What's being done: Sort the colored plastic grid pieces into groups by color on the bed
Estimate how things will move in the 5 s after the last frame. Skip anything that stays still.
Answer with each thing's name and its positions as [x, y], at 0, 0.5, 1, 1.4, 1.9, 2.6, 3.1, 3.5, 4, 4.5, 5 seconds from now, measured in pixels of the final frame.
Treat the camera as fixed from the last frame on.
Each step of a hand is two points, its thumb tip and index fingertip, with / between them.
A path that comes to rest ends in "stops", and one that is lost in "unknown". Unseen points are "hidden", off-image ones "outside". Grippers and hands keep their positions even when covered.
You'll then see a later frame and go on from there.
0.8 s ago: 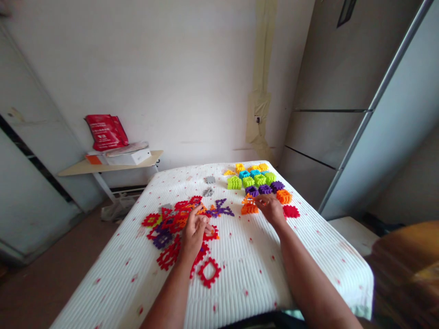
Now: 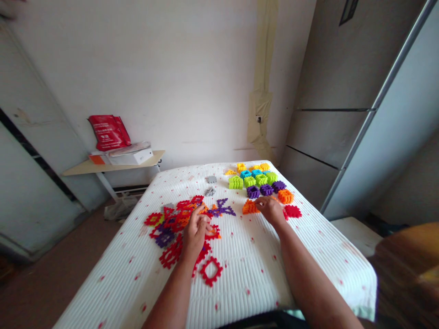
orange triangular grid piece: [214, 232] [214, 232] [215, 235] [211, 219] [210, 219] [220, 216] [219, 215] [219, 216] [219, 215] [235, 206] [249, 203]
left hand: [205, 218]/[203, 207] [194, 219]/[200, 217] [216, 238]/[219, 229] [209, 224]/[216, 215] [206, 220]/[201, 204] [214, 223]/[213, 216] [216, 228]/[218, 228] [211, 225]/[216, 218] [211, 224]/[215, 214] [210, 221]/[209, 208] [209, 221]/[209, 209]
right hand: [258, 204]/[255, 204] [256, 200]/[253, 201] [234, 218]/[231, 222] [232, 221]/[231, 225] [230, 223]/[230, 228] [227, 220]/[227, 219] [224, 221]/[226, 218] [226, 219]/[227, 217] [231, 217]/[226, 216] [243, 207]/[240, 208] [259, 202]/[254, 203]

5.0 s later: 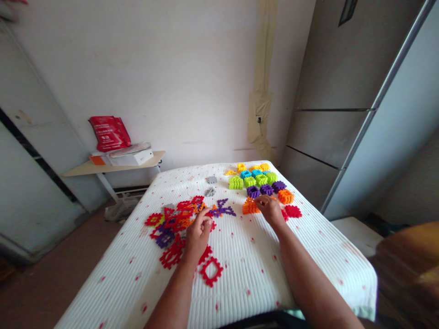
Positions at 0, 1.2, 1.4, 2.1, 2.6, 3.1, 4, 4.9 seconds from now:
purple triangular grid piece: [229, 211] [229, 211] [226, 212] [216, 216] [216, 215] [218, 218] stops
left hand: [209, 222]/[209, 210] [205, 223]/[211, 221] stops
right hand: [259, 203]/[254, 203] [237, 214]/[230, 214] [223, 218]/[216, 214] [219, 217]/[217, 219] [221, 218]/[219, 217] [220, 220]/[223, 216] [228, 199]/[223, 201] unknown

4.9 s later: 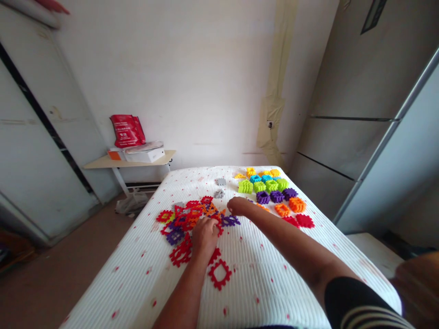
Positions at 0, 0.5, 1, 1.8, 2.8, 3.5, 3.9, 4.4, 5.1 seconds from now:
purple triangular grid piece: [232, 207] [231, 208] [244, 201] [243, 202] [241, 201] [245, 201] [245, 201] hidden hidden
purple triangular grid piece: [232, 220] [232, 220] [232, 220] [232, 220] [232, 220] [226, 223] [235, 195] [244, 198] [244, 199]

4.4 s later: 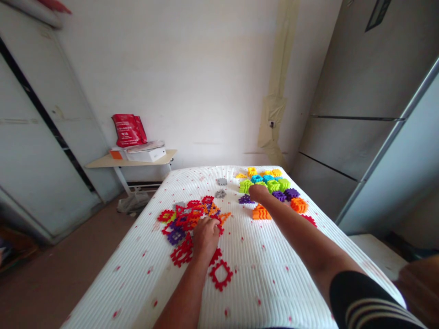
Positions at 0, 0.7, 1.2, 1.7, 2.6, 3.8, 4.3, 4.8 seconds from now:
left hand: [213, 226]/[219, 225] [213, 226]/[219, 225] [213, 226]/[219, 224] [213, 226]/[219, 224] [193, 220]/[199, 216] [194, 219]/[199, 216] [196, 218]/[201, 214] [211, 220]/[210, 213]
right hand: [248, 200]/[250, 194] [249, 202]/[249, 195] [249, 202]/[243, 199] unknown

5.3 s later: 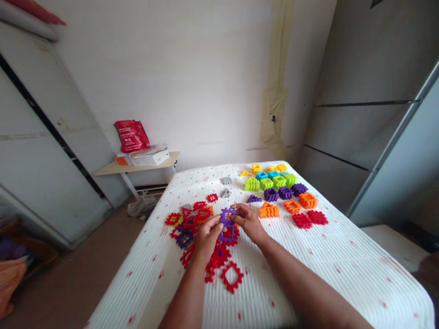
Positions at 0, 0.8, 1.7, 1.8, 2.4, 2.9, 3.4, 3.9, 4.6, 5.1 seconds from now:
purple square grid piece: [228, 217] [250, 234] [259, 215] [284, 195] [292, 190] [299, 187] stops
purple square grid frame: [227, 233] [221, 225] [219, 225] [219, 225] [219, 225] [219, 225] [221, 221] [220, 221] [271, 188] [270, 191]
left hand: [222, 223]/[221, 215] [215, 220]/[212, 211] stops
right hand: [232, 217]/[232, 208] [251, 229]/[245, 225] [263, 222]/[265, 216] [278, 202]/[281, 197] [288, 191]/[291, 192] [288, 192]/[290, 192] [272, 188]/[271, 185] [221, 231]/[225, 220] [270, 190]/[275, 189] [270, 194]/[275, 193]

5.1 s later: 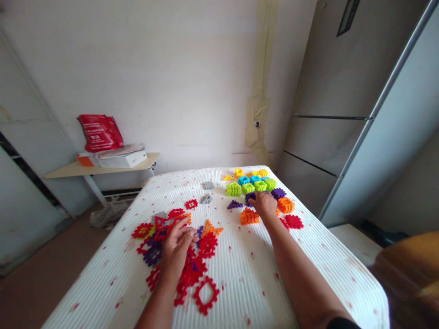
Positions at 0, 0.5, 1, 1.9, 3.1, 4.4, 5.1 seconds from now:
purple triangular grid piece: [200, 232] [200, 232] [200, 232] [197, 236] [201, 214] [235, 203] [235, 204]
left hand: [193, 230]/[187, 219] [193, 230]/[188, 219] [160, 231]/[162, 226] [177, 232]/[181, 227] [192, 225]/[195, 225] [227, 206]/[229, 211] [212, 202]/[215, 201]
right hand: [251, 199]/[256, 199] [252, 200]/[256, 199] [223, 214]/[221, 213] [204, 234]/[197, 230] [208, 243]/[202, 236] [252, 254]/[247, 258] [251, 256]/[243, 254]

